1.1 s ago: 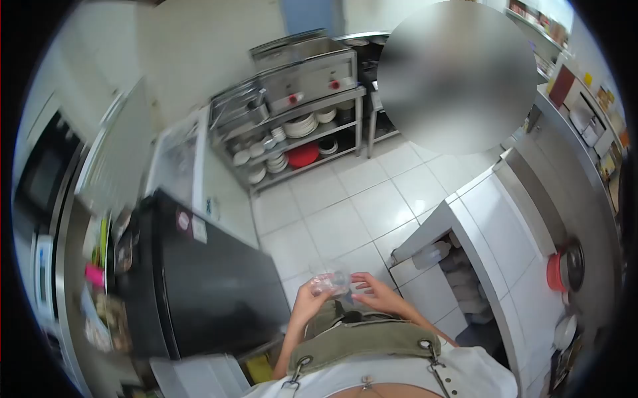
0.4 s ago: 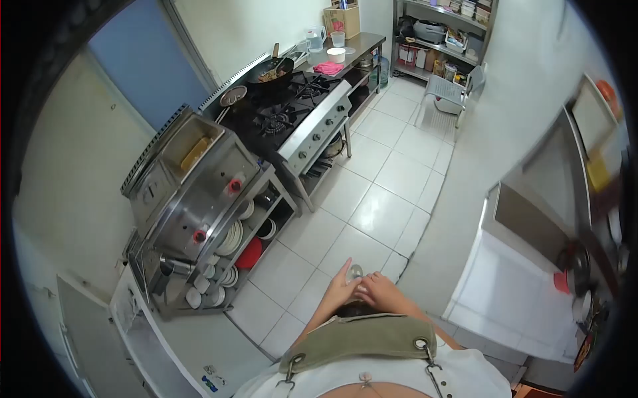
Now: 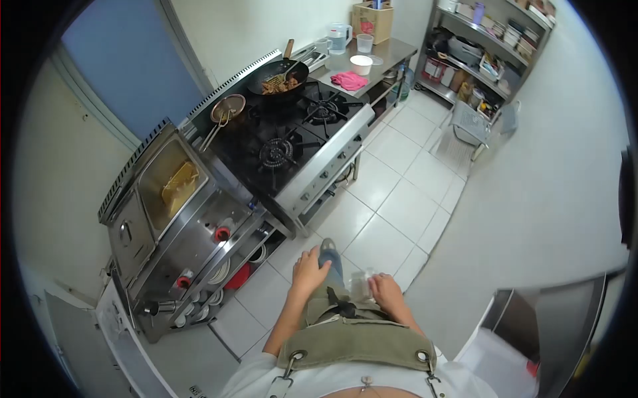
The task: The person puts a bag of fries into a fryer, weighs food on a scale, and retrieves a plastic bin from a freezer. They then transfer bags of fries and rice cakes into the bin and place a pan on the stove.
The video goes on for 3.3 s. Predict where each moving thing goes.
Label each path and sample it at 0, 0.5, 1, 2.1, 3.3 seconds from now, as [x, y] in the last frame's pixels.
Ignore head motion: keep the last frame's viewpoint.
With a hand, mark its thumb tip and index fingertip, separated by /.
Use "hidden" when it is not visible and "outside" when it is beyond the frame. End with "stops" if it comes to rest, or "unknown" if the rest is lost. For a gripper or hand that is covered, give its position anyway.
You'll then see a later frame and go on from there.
clear bag of rice cakes: [362, 286] [379, 110] [350, 76] hidden hidden
black frying pan: hidden hidden hidden [300, 194] [319, 208]
left hand: [330, 264]/[315, 245] [324, 219]/[326, 226] [351, 231]/[343, 238] [309, 197]/[308, 199] [334, 237]/[332, 242]
right hand: [368, 282]/[372, 284] [388, 107]/[385, 114] [374, 98]/[373, 97] [362, 236]/[359, 236] [365, 256]/[364, 256]

